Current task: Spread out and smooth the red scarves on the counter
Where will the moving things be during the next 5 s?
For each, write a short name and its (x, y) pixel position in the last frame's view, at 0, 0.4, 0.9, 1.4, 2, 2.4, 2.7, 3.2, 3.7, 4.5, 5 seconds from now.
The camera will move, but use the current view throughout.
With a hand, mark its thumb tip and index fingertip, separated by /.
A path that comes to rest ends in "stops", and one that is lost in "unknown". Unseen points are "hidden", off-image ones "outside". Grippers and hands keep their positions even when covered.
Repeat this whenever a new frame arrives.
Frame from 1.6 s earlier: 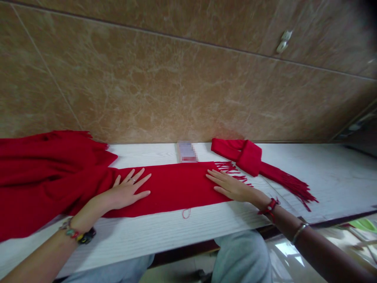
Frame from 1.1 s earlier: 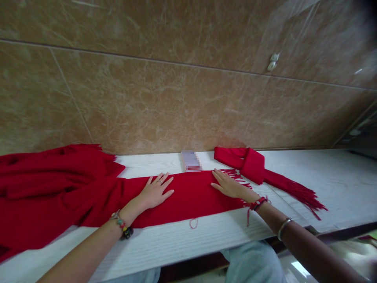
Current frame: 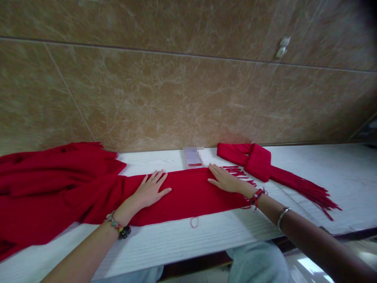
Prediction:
long fringed red scarf: (177, 195) (176, 194) (174, 195) (173, 196) (173, 186) (173, 191) (176, 197) (178, 196) (171, 185) (178, 194) (174, 195)
left hand: (171, 189)/(167, 175) (169, 188)/(166, 173) (165, 182)/(165, 172) (150, 179)/(150, 176) (142, 172)/(138, 171) (126, 178)/(125, 176) (121, 203)/(124, 205) (122, 206)/(126, 207) unknown
right hand: (209, 179)/(208, 166) (212, 177)/(210, 164) (216, 174)/(214, 165) (217, 171)/(214, 169) (222, 162)/(219, 162) (237, 167)/(233, 169) (247, 190)/(242, 192) (247, 194)/(241, 195) (222, 160)/(219, 156) (221, 184)/(217, 173) (221, 182)/(218, 171)

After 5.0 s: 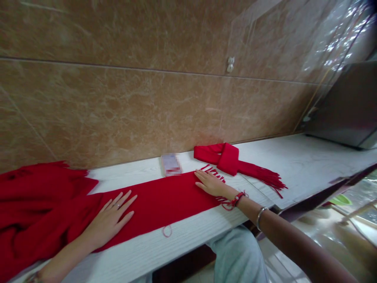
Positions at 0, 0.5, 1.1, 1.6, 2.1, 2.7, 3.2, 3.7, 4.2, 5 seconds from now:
knotted red scarf: (229, 159) (229, 159) (229, 159) (230, 155) (237, 154) (237, 158) (237, 155) (239, 153) (244, 151) (240, 157)
left hand: (131, 213)/(136, 197) (140, 204)/(143, 190) (150, 197)/(150, 184) (205, 156)/(198, 150) (213, 154)/(204, 148) (150, 185)/(152, 174) (191, 170)/(188, 158) (221, 157)/(211, 149) (213, 160)/(208, 151) (149, 196)/(148, 185)
right hand: (196, 183)/(194, 174) (191, 191)/(186, 177) (203, 171)/(202, 160) (226, 165)/(224, 161) (233, 163)/(232, 157) (190, 175)/(188, 170) (223, 158)/(225, 150) (232, 161)/(234, 153) (230, 161)/(228, 152) (191, 175)/(189, 171)

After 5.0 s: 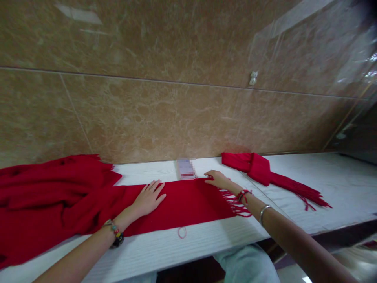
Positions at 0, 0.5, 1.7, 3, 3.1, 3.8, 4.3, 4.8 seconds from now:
long fringed red scarf: (165, 205) (166, 212) (162, 202) (168, 190) stops
left hand: (165, 195)/(164, 184) (188, 198)/(184, 186) (138, 184)/(138, 186) (161, 206)/(163, 198) (164, 209)/(164, 197) (150, 191)/(157, 191) (152, 199)/(150, 199) (144, 199)/(144, 203)
right hand: (206, 181)/(204, 176) (226, 176)/(224, 175) (182, 208)/(173, 194) (180, 199)/(175, 197) (180, 197)/(176, 198) (180, 192)/(178, 196) (182, 190)/(180, 192) (181, 192)/(179, 196)

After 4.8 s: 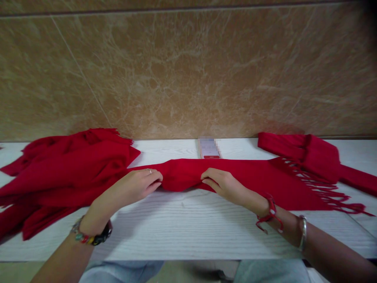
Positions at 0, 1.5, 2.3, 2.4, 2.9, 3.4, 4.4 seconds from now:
long fringed red scarf: (187, 175) (190, 181) (188, 177) (188, 177) (187, 175) (189, 177) (197, 177)
left hand: (159, 182)/(159, 185) (146, 204)/(161, 196) (150, 181)/(158, 174) (152, 186)/(156, 180) (143, 168)/(150, 163) (129, 175)/(140, 171) (186, 193)/(188, 195)
right hand: (203, 180)/(200, 183) (204, 197)/(201, 198) (206, 176)/(202, 176) (208, 175)/(202, 175) (209, 170)/(204, 170) (211, 171)/(205, 171) (211, 189)/(206, 189)

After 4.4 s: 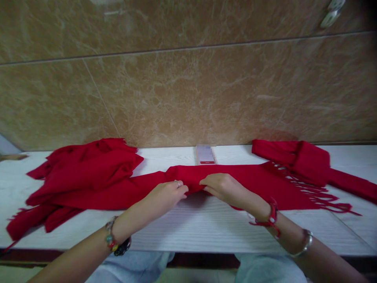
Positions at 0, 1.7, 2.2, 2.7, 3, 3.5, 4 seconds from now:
long fringed red scarf: (191, 178) (196, 150) (186, 153) (191, 148) (193, 145) (192, 196) (188, 192)
left hand: (182, 192)/(184, 195) (153, 154)/(155, 154) (133, 141)/(135, 145) unknown

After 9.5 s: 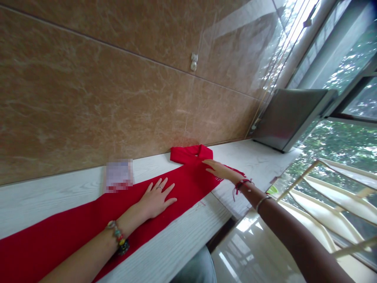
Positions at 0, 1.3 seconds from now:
long fringed red scarf: (115, 220) (80, 240)
right hand: (209, 168)/(203, 166) (222, 162)/(217, 164)

